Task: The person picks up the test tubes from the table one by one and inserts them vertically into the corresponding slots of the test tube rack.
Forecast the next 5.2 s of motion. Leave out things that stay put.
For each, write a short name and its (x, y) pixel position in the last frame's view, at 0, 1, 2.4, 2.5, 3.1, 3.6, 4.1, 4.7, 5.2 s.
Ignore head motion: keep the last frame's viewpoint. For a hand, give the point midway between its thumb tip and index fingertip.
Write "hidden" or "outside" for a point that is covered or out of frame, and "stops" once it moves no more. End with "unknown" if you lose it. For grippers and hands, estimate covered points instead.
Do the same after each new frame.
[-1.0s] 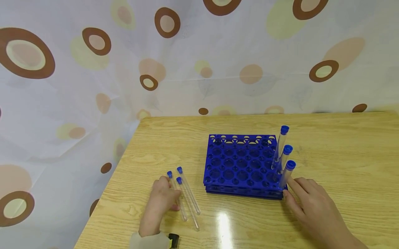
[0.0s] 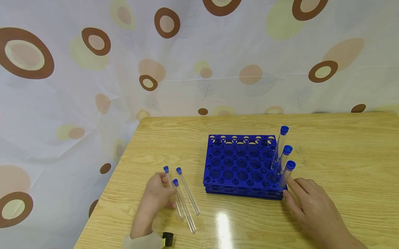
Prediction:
clear test tube with blue cap: (174, 194) (203, 167) (267, 162) (267, 164) (268, 164) (267, 168) (269, 174) stops
left hand: (177, 179) (206, 153) (269, 154) (270, 154) (271, 156) (270, 162) (271, 170) (271, 171) (249, 157)

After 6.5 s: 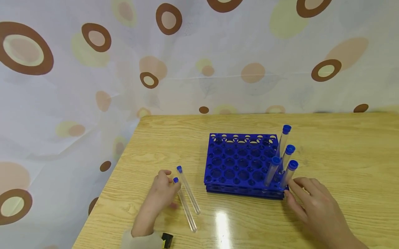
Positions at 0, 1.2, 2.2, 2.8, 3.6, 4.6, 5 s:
clear test tube with blue cap: (185, 205) (184, 205) (181, 197) (189, 182) (217, 172) (251, 151) (266, 148)
left hand: (181, 175) (185, 183) (182, 176) (195, 161) (222, 152) (256, 137) (269, 138)

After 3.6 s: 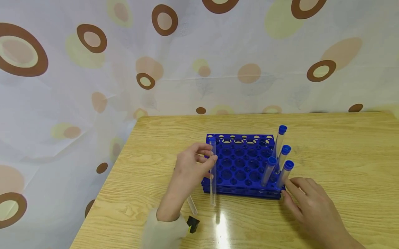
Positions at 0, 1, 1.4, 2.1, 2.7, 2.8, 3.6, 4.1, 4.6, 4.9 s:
clear test tube with blue cap: (213, 172) (248, 152) (262, 148) (265, 156) (264, 159) stops
left hand: (219, 153) (252, 138) (266, 139) (268, 150) (267, 154) (267, 154) (239, 147) (206, 152) (186, 161) (184, 169)

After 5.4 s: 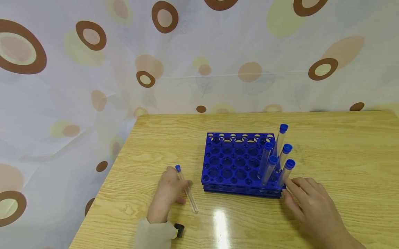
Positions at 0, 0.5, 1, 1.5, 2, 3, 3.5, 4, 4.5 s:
clear test tube with blue cap: (187, 190) (185, 192) (186, 184) (189, 175) (201, 167) (238, 143) (254, 133) (261, 135) (262, 142)
left hand: (190, 177) (189, 179) (189, 169) (193, 158) (205, 151) (241, 129) (256, 125) (263, 129) (266, 136)

